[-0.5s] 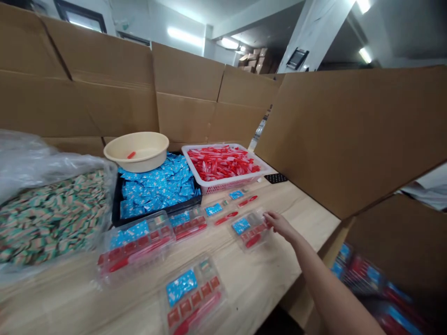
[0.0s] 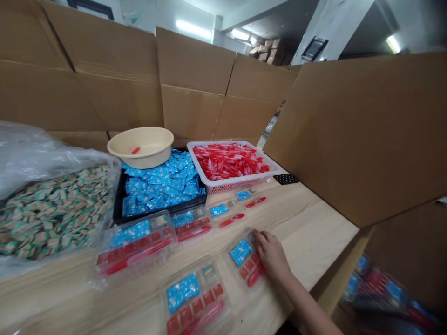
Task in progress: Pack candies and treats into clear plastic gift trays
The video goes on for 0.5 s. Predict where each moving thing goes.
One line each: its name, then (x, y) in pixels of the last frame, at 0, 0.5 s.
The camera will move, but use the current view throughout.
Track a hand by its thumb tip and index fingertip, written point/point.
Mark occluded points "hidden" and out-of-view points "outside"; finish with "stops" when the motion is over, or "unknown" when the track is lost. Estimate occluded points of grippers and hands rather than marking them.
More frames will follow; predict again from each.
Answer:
clear gift tray filled with candies: (247, 259) (264, 260)
right hand: (258, 240)/(252, 230) (226, 248)/(221, 234)

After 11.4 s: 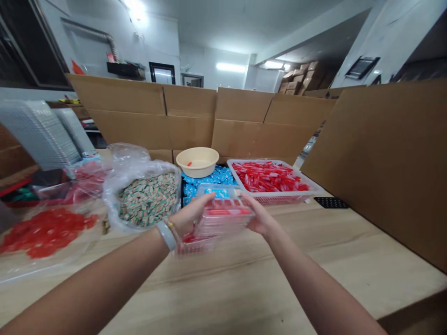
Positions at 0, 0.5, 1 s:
stack of filled gift trays: (223, 210) (202, 214) (191, 220)
left hand: (217, 195)/(221, 207) (171, 196)/(190, 209) (183, 201)/(191, 212)
right hand: (241, 195)/(232, 201) (221, 195)/(208, 207) (214, 196)/(203, 210)

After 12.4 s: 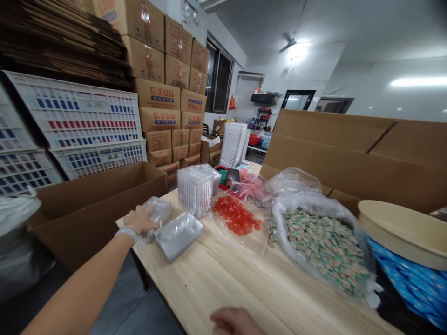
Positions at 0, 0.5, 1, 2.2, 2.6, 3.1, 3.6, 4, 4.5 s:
stack of empty clear plastic inserts: (154, 216) (127, 227) (277, 320) outside outside outside outside outside outside

